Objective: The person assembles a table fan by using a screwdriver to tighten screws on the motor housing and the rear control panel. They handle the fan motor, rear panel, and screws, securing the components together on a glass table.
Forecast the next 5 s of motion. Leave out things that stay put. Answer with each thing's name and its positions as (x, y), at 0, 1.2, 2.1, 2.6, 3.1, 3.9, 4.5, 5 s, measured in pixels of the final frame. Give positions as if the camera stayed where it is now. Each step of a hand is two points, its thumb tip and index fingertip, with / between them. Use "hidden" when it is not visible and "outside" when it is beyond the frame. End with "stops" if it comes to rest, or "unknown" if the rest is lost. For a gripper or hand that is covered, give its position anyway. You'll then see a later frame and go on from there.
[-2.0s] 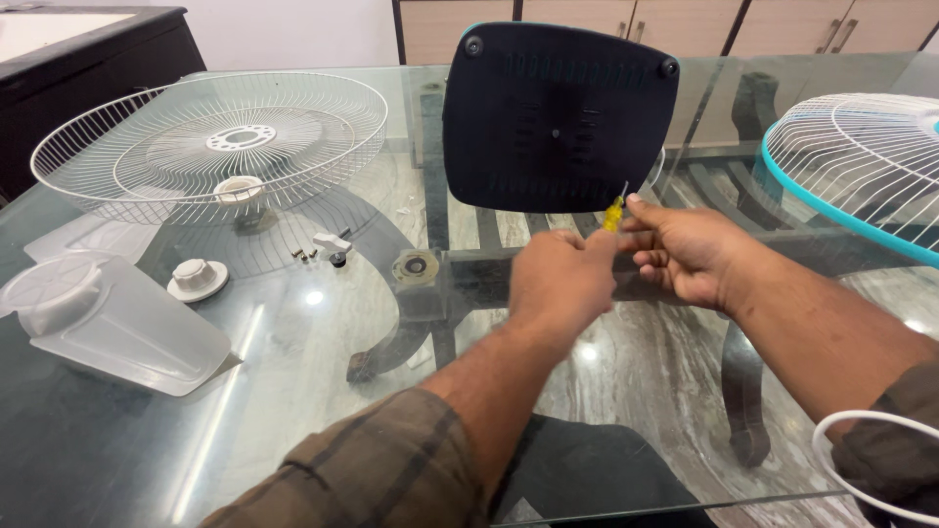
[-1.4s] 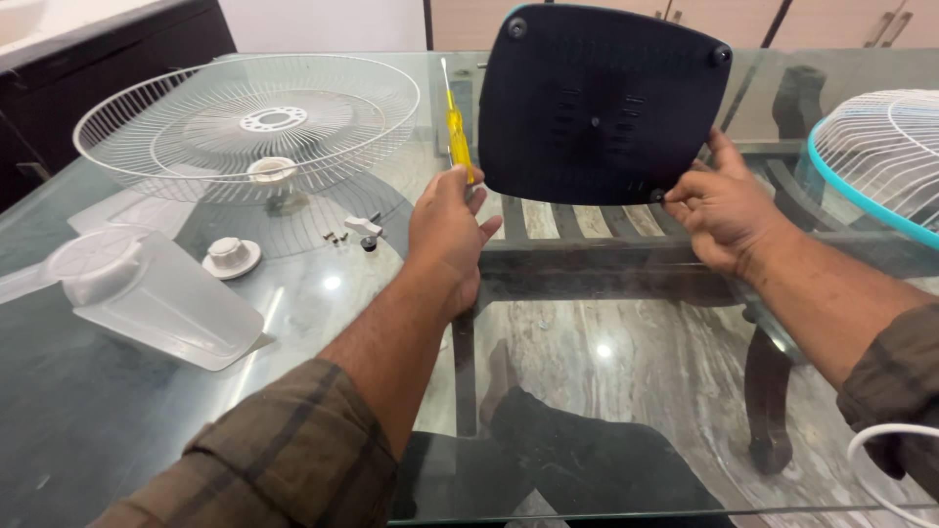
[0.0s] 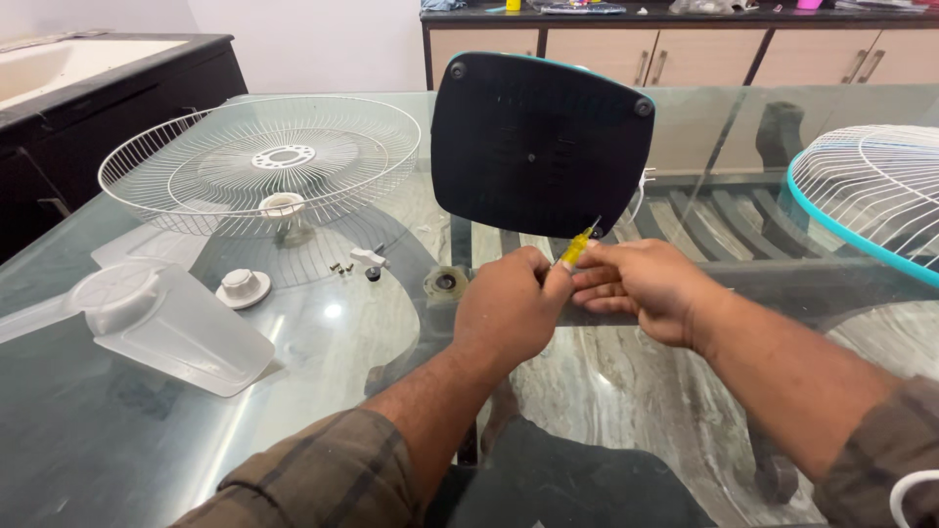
yellow screwdriver: (577, 246) (584, 262) (586, 260) (589, 265) (599, 265) stops
left hand: (566, 271)/(548, 286) (586, 287)/(570, 274) (595, 282)/(565, 285) (600, 283)/(572, 279) (615, 284)/(580, 285) (616, 297)/(578, 289) (610, 279)/(583, 275) (609, 276)/(577, 276)

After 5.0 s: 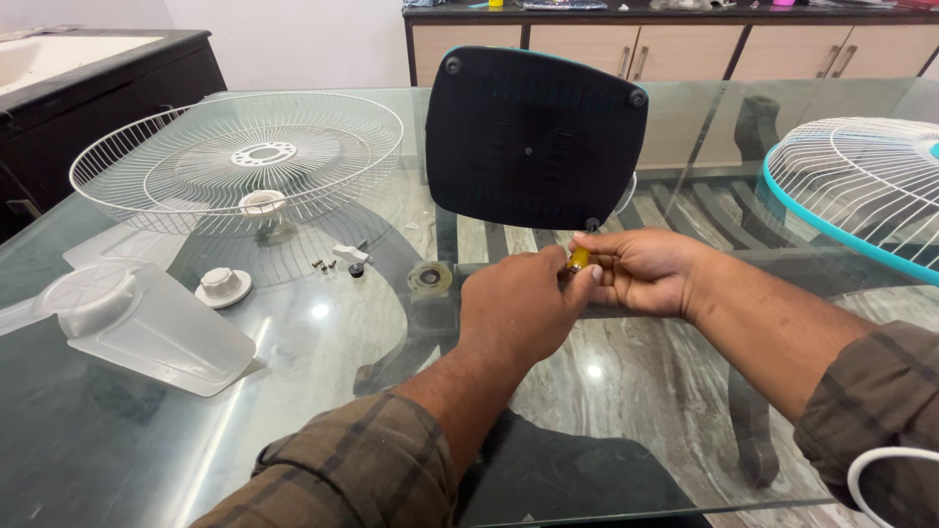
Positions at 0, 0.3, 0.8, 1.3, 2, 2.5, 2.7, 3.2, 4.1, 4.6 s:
yellow screwdriver: (580, 257) (578, 257) (577, 251) (587, 253) (588, 253) (581, 252) (578, 258) (586, 251) (512, 239) (474, 247)
left hand: (592, 274)/(559, 275) (588, 274)/(558, 265) (587, 259)/(557, 278) (586, 270)/(564, 269) (585, 275)/(568, 258) (590, 268)/(562, 264) (590, 278)/(554, 270) (586, 272)/(567, 249) (498, 251)/(483, 250) (458, 265)/(455, 246)
right hand: (578, 232)/(567, 254) (569, 232)/(565, 256) (585, 233)/(567, 253) (581, 223)/(566, 253) (588, 227)/(570, 250) (593, 238)/(572, 247) (589, 237)/(568, 247) (582, 222)/(570, 243) (579, 240)/(577, 248) (586, 248)/(593, 226)

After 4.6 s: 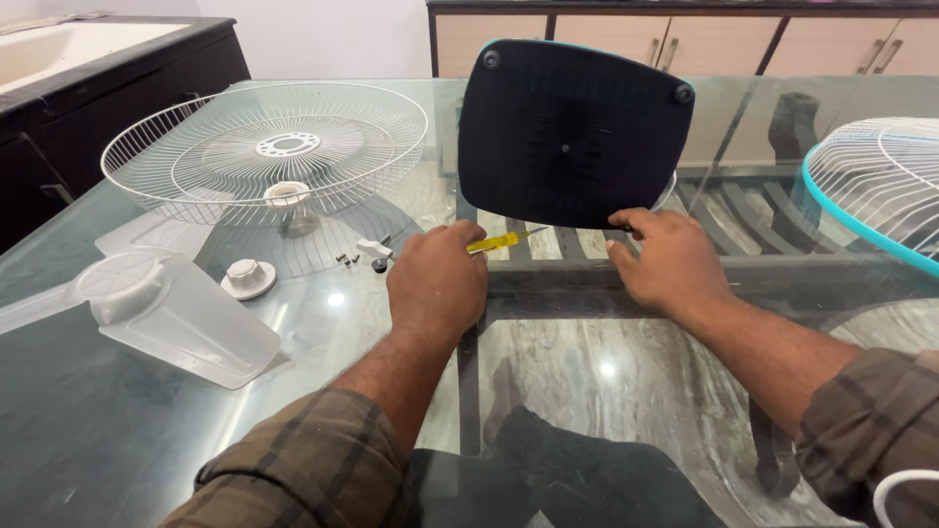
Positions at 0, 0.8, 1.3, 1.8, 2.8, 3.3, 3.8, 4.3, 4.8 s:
right hand: (611, 246)/(618, 224) (612, 252)/(618, 236) (615, 254)/(617, 228) (614, 254)/(615, 226) (613, 251)/(614, 228) (616, 255)/(620, 246) (616, 252)/(626, 232) (634, 240)/(637, 230) (631, 242)/(637, 237)

